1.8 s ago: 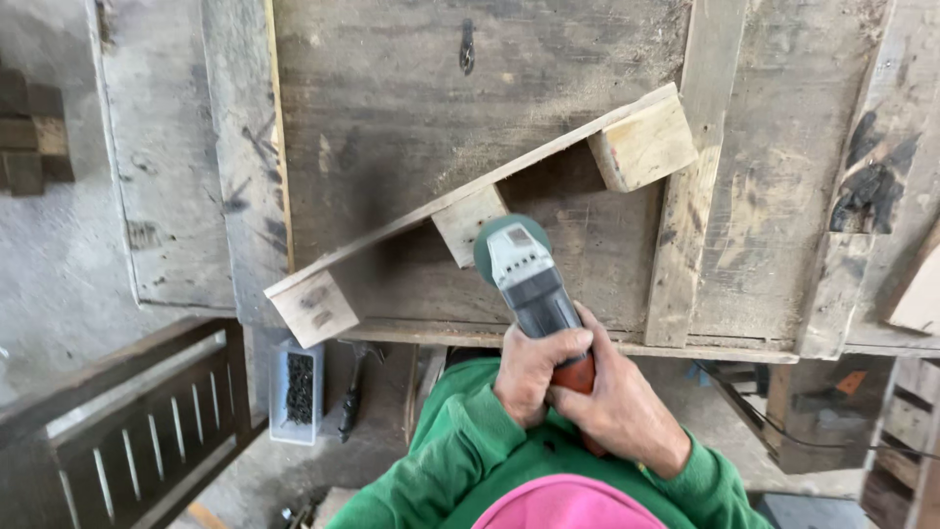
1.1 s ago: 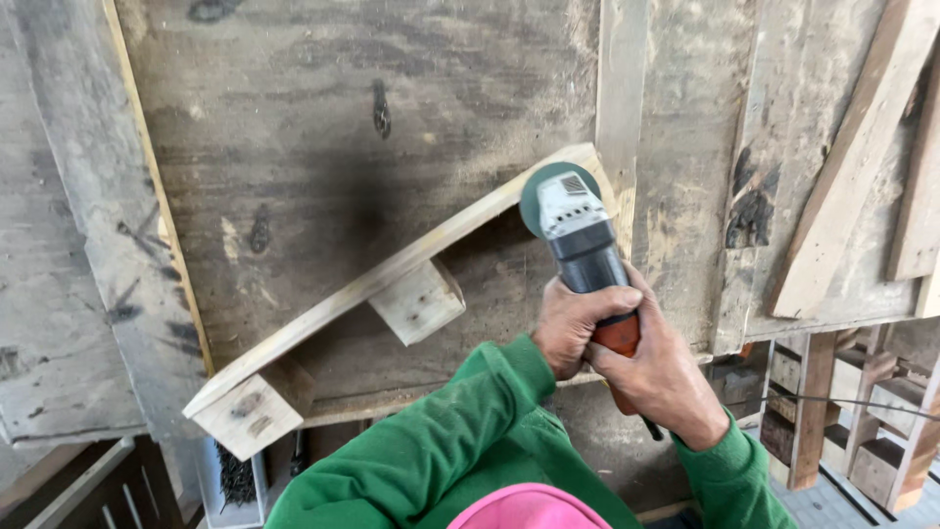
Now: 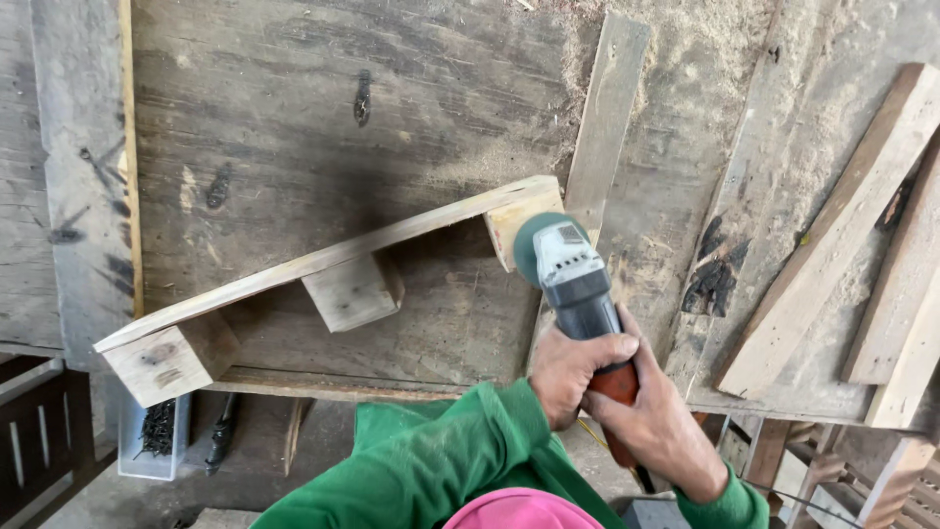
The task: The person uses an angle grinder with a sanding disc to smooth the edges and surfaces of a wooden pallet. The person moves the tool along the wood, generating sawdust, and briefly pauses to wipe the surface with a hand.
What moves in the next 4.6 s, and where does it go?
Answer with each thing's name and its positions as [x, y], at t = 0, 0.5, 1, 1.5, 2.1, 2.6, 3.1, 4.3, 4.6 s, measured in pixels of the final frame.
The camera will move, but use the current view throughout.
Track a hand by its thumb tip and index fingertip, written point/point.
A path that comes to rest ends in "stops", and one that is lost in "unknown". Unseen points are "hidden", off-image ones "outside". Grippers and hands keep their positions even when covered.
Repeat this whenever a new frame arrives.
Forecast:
angle grinder with green sanding disc: [587, 316] [605, 289] [580, 285] [559, 306] [555, 310] [568, 283] [585, 293] [576, 302] [563, 297]
left hand: [626, 324]/[619, 302] [648, 303]/[637, 285] [622, 315]/[611, 297] [600, 308]/[594, 292] [591, 318]/[578, 296] [608, 324]/[601, 305] [624, 311]/[618, 289] [620, 335]/[610, 314] [604, 339]/[599, 320]
right hand: [586, 390]/[623, 296] [605, 362]/[637, 279] [587, 369]/[614, 280] [569, 375]/[597, 283] [564, 378]/[597, 289] [571, 370]/[605, 284] [579, 358]/[616, 273] [580, 383]/[615, 297] [570, 387]/[600, 295]

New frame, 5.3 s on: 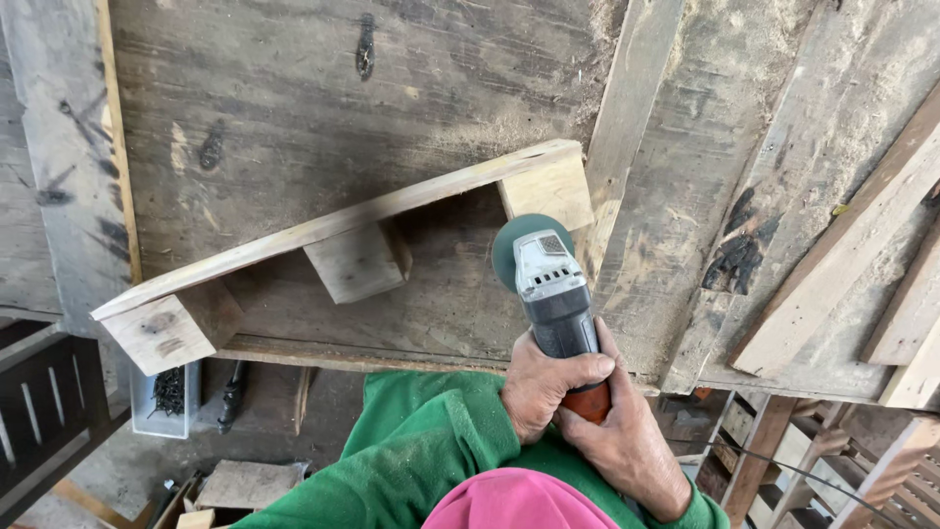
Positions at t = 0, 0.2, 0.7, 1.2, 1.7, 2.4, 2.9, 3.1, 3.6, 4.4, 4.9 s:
angle grinder with green sanding disc: [566, 329] [559, 295] [566, 349] [603, 338] [580, 351] [598, 326] [608, 314] [613, 285] [621, 306] [589, 322] [597, 271]
left hand: [602, 360]/[592, 330] [600, 338]/[595, 315] [602, 384]/[595, 356] [636, 381]/[634, 356] [620, 384]/[609, 351] [640, 361]/[622, 327] [653, 343]/[640, 316] [654, 318]/[645, 295] [662, 335]/[656, 315] [631, 350]/[622, 325] [640, 302]/[628, 278]
right hand: [558, 404]/[600, 312] [558, 384]/[597, 290] [558, 422]/[601, 331] [588, 407]/[636, 331] [580, 416]/[618, 332] [587, 407]/[621, 316] [594, 388]/[634, 304] [607, 368]/[642, 281] [612, 381]/[651, 298] [581, 396]/[619, 307] [599, 355]/[634, 271]

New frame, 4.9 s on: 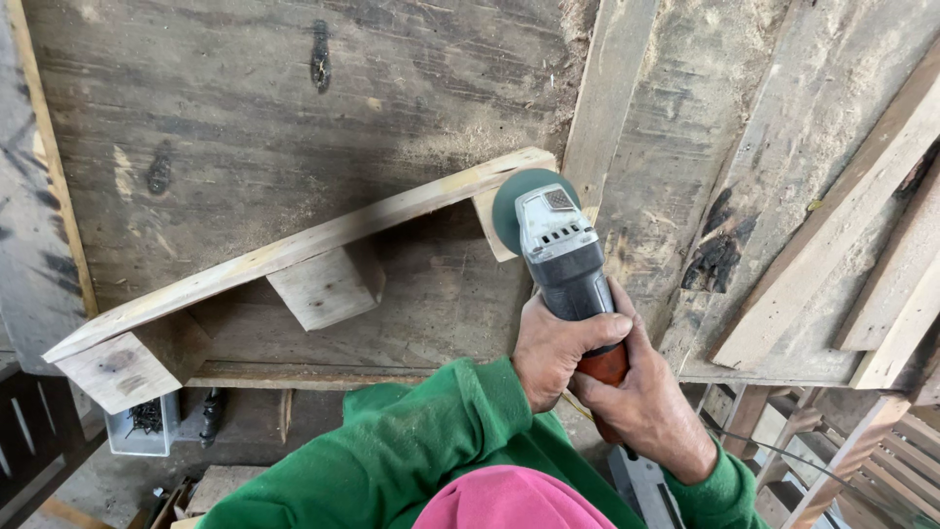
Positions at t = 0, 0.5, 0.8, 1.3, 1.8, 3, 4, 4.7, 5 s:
angle grinder with green sanding disc: [576, 289] [624, 286] [618, 270] [600, 322] [577, 320] [594, 301] [527, 384] [558, 383] [486, 445]
left hand: [621, 326]/[608, 297] [673, 319]/[660, 292] [669, 302]/[653, 275] [649, 356]/[635, 324] [629, 360]/[617, 335] [642, 351]/[619, 307] [571, 427]/[561, 392] [595, 438]/[583, 388] [528, 495]/[522, 444]
right hand: [582, 379]/[616, 285] [617, 368]/[654, 279] [622, 355]/[652, 259] [604, 399]/[635, 301] [589, 403]/[618, 304] [584, 388]/[618, 300] [527, 469]/[553, 363] [537, 469]/[585, 375] [475, 528]/[517, 418]

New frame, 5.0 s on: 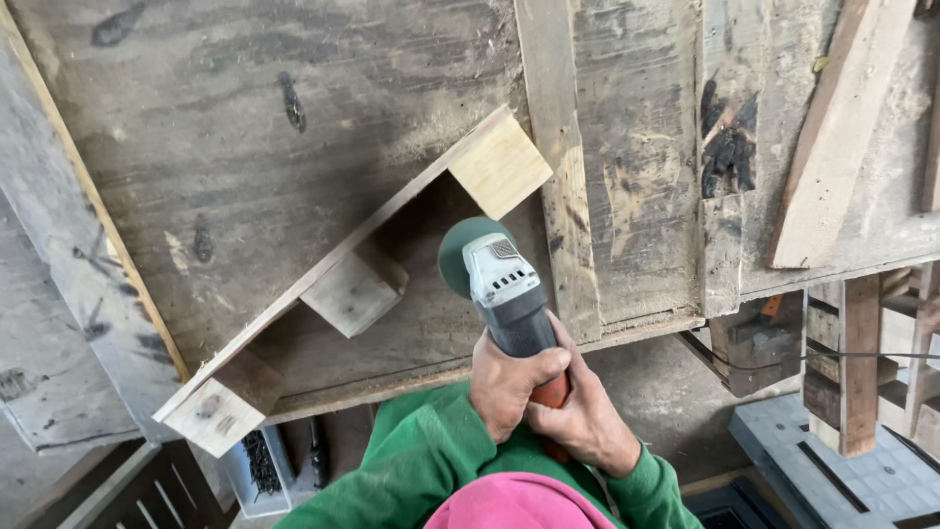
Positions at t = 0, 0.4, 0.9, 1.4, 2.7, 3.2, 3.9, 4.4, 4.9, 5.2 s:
angle grinder with green sanding disc: [521, 328] [550, 257] [458, 293] [484, 287] hidden hidden [539, 309] [482, 372] [453, 389] [447, 389]
wooden pallet plank with three blocks: [329, 266] [329, 266] [329, 266] [329, 266] [329, 266] [314, 271] [142, 232] [155, 256] [250, 281] [278, 251]
left hand: [564, 352]/[553, 319] [588, 295]/[578, 268] [492, 330]/[489, 305] [501, 350]/[491, 272] [426, 361]/[395, 304] [360, 325]/[281, 267] [203, 284]/[97, 232] [306, 354]/[316, 330] [301, 336]/[211, 304] [301, 303]/[230, 248]
right hand: [527, 405]/[548, 309] [531, 338]/[576, 256] [455, 381]/[485, 289] [487, 332]/[512, 269] [407, 258]/[401, 249] unknown

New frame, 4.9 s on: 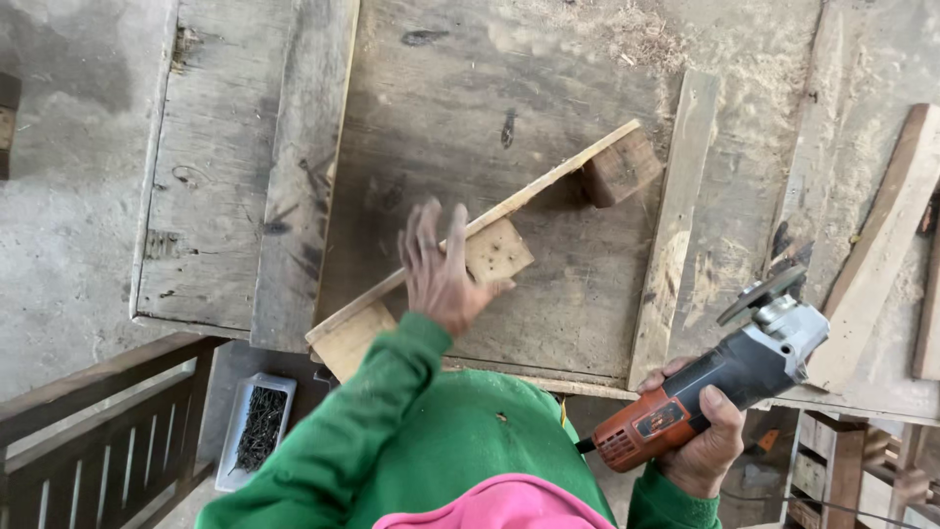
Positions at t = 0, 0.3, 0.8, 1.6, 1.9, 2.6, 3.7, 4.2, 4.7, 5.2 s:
angle grinder with green sanding disc: [711, 384] [686, 387] [736, 408] [790, 446] [814, 470] [852, 465] [599, 352] [500, 345] [317, 318] [285, 364]
wooden pallet plank with three blocks: [482, 226] [488, 220] [509, 176] [518, 251] [515, 243] [494, 253] [503, 241] stops
left hand: [515, 291]/[471, 222] [502, 269]/[477, 193] [522, 236]/[509, 167] [615, 299]/[593, 202] [679, 264]/[667, 181] [641, 281]/[628, 204] [636, 367]/[626, 343] [528, 518]/[481, 423] [337, 452]/[252, 377] [287, 370]/[314, 351]
right hand: [710, 389]/[684, 362] [688, 399]/[670, 374] [735, 404]/[701, 393] [784, 457]/[766, 424] [803, 479]/[775, 445] [836, 473]/[808, 440] [611, 424]/[607, 342] [517, 389]/[513, 335] [332, 364]/[357, 310] [276, 439]/[308, 337]

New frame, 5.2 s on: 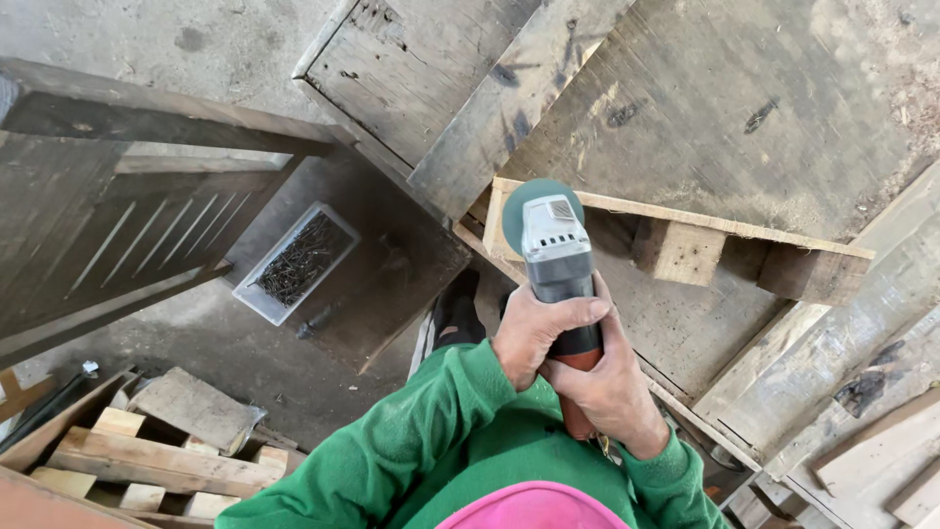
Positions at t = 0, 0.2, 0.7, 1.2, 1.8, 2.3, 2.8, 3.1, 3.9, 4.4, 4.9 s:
angle grinder with green sanding disc: [562, 291] [544, 281] [599, 288] [652, 292] [723, 315] [778, 329] [820, 327] [843, 328] [890, 348] [928, 359] [920, 353]
left hand: [594, 306]/[590, 289] [572, 289]/[569, 275] [627, 294]/[620, 280] [687, 303]/[675, 289] [760, 326]/[741, 312] [814, 340]/[793, 325] [861, 343]/[837, 331] [878, 343]/[856, 332] [925, 366]/[908, 357] outside outside/[920, 360]
right hand: [545, 364]/[587, 271] [539, 356]/[574, 262] [595, 360]/[621, 268] [654, 366]/[676, 277] [724, 385]/[742, 299] [774, 394]/[793, 315] [811, 388]/[835, 320] [836, 385]/[855, 321] [886, 398]/[898, 346] [908, 400]/[929, 361] [922, 395]/[916, 355]

